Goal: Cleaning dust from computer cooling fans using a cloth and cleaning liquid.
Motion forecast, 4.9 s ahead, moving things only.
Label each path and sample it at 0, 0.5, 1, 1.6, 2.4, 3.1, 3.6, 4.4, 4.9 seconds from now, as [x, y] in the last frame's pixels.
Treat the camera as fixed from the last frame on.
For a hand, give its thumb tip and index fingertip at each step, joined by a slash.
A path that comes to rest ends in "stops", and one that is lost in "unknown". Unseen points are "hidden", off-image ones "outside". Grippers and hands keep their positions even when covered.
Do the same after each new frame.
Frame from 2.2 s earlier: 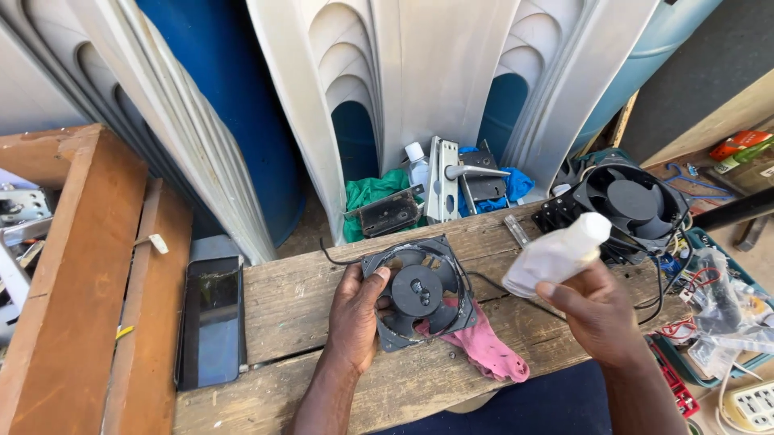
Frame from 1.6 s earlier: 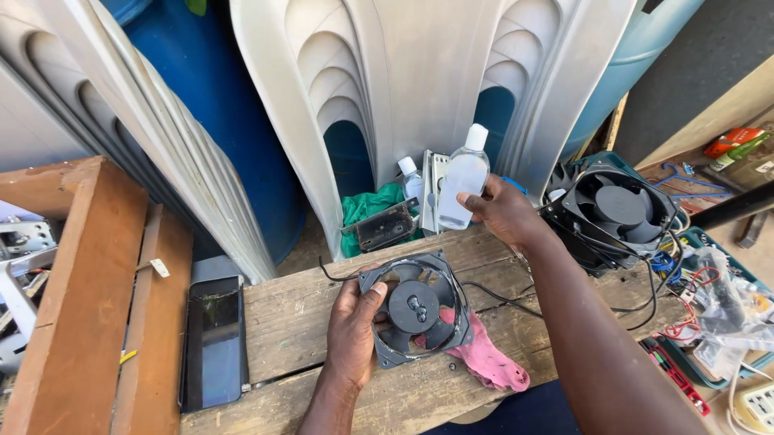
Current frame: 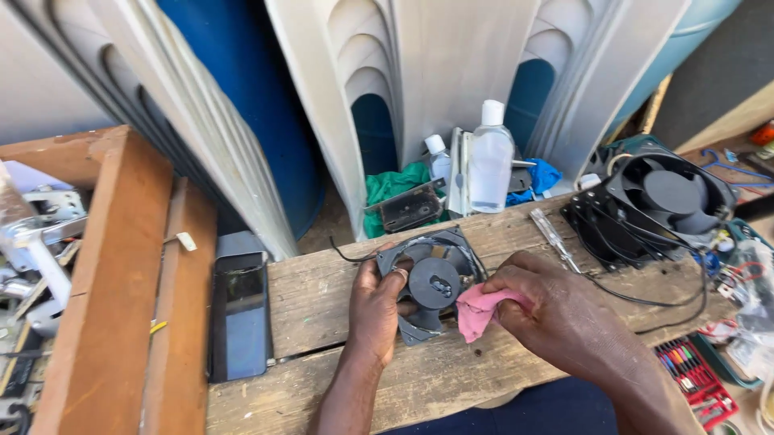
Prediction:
pink cloth: [479, 309] [478, 301] [446, 283] [436, 290] [444, 291] [446, 277] [454, 267] [451, 256] [449, 267]
left hand: [401, 272]/[397, 251] [400, 270]/[389, 243] [403, 270]/[396, 245] [403, 273]/[395, 245] [405, 265]/[411, 251] [408, 262]/[405, 248] [409, 266]/[409, 247] [407, 282]/[410, 246] [418, 304]/[415, 247]
right hand: [506, 305]/[485, 292] [456, 314]/[471, 285] [458, 287]/[449, 271] [442, 297]/[430, 283] [446, 288]/[438, 284] [441, 290]/[441, 276] [451, 270]/[447, 262] [444, 255]/[439, 249] [446, 271]/[436, 253]

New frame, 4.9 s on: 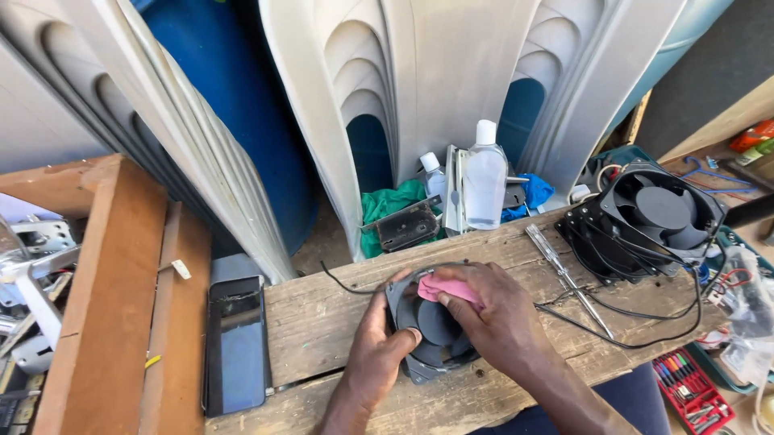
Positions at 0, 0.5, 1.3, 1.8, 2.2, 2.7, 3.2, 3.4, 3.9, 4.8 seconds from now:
small black cooling fan: [433, 324] [435, 330] [443, 330] [444, 328] [454, 324] [443, 320] [441, 315] [436, 312] [437, 317] [444, 324]
pink cloth: [447, 290] [447, 316] [460, 344] [457, 320] [450, 321] [493, 313] [471, 299] [453, 282] [472, 311] [470, 310]
left hand: [418, 329]/[412, 270] [433, 336]/[419, 289] [436, 351]/[421, 297] [434, 349]/[421, 301] [442, 343]/[426, 296] [427, 333]/[399, 285] [424, 328]/[398, 284] [423, 333]/[399, 282] [425, 330]/[402, 281] [431, 331]/[408, 286]
right hand: [445, 296]/[434, 277] [443, 319]/[438, 304] [458, 327]/[443, 298] [446, 311]/[444, 303] [461, 339]/[444, 317] [491, 318]/[491, 301] [470, 301]/[471, 320] [452, 289]/[457, 303] [470, 321]/[469, 314] [470, 315]/[469, 289]

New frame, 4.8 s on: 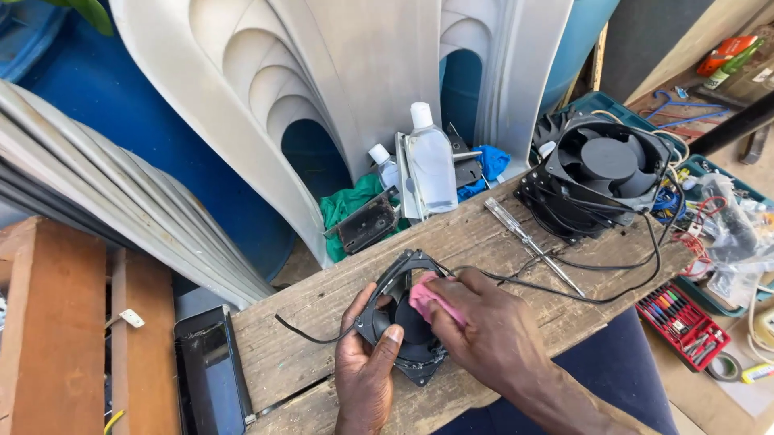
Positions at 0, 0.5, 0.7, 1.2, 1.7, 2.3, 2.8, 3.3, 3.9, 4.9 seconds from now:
pink cloth: [432, 300] [398, 316] [416, 299] [404, 313] [430, 303] [421, 295] [409, 280] [421, 290] [415, 297] [524, 315]
left hand: [396, 328]/[372, 285] [395, 325]/[372, 286] [399, 329]/[374, 285] [396, 325]/[374, 285] [395, 326]/[369, 285] [393, 322]/[365, 285] [400, 326]/[368, 283] [387, 314]/[372, 291] stops
right hand: [431, 305]/[430, 277] [390, 321]/[382, 310] [403, 291]/[405, 278] [397, 316]/[391, 301] [426, 308]/[424, 293] [421, 286]/[420, 278] [406, 281]/[404, 270] [415, 285]/[421, 284] [405, 279]/[421, 310] [520, 282]/[501, 295]

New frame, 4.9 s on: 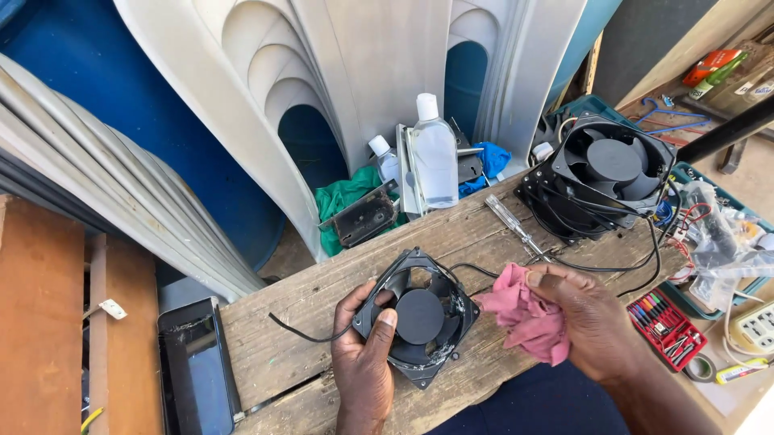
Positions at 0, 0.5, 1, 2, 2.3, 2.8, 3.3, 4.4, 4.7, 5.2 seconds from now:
pink cloth: [527, 313] [416, 285] [416, 287] [412, 291] [440, 295] [458, 281] [436, 287] [441, 299] [423, 293] [431, 290]
right hand: [525, 280]/[504, 292] [412, 285]/[411, 275] [402, 297]/[413, 304] [409, 308]/[402, 292] [438, 313]/[423, 305] [454, 290]/[451, 271] [435, 288]/[429, 273] [437, 330]/[431, 304] [420, 299]/[411, 285] [412, 301]/[441, 305]

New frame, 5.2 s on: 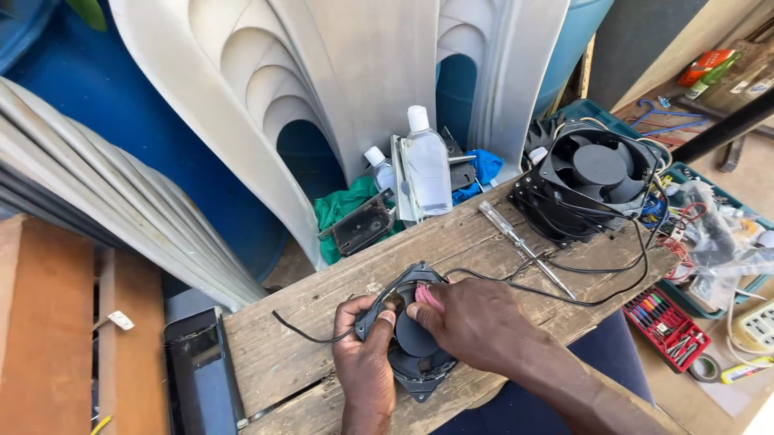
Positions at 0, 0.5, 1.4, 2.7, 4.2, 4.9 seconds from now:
pink cloth: [428, 297] [459, 318] [443, 307] [422, 300] [484, 324] [462, 334]
right hand: [410, 308]/[439, 312] [458, 351]/[443, 340] [441, 320]/[436, 296] [415, 301]/[439, 321] [471, 364]/[460, 333] [448, 352]/[445, 339]

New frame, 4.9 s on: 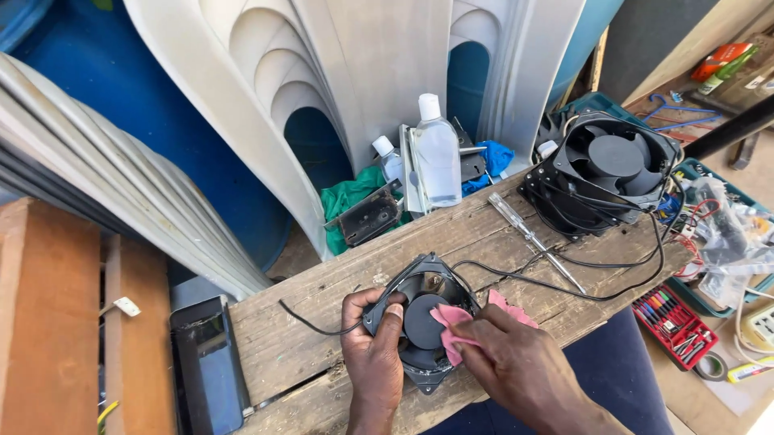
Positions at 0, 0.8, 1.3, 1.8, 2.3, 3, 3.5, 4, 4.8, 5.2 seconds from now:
small black cooling fan: [424, 321] [429, 316] [429, 314] [429, 321] [428, 309] [428, 306] [421, 320] [419, 308] stops
pink cloth: [472, 324] [496, 335] [505, 336] [497, 341] [500, 344] [428, 334] [464, 340] [459, 318] [487, 341] [478, 343]
left hand: [396, 307]/[384, 295] [374, 300]/[384, 300] [354, 296]/[383, 293] [357, 294]/[381, 293] [329, 307]/[376, 293] [323, 325]/[378, 307] [379, 298]/[382, 300] [382, 297]/[386, 302] [374, 297]/[379, 302] [375, 299]/[377, 303]
right hand: [457, 342]/[454, 329] [440, 382]/[431, 373] [423, 390]/[410, 379] [448, 392]/[444, 403] [376, 340]/[382, 332] [371, 319]/[382, 322] [434, 266]/[438, 263] [442, 261]/[447, 265] [476, 291]/[477, 291] [474, 288]/[480, 306]

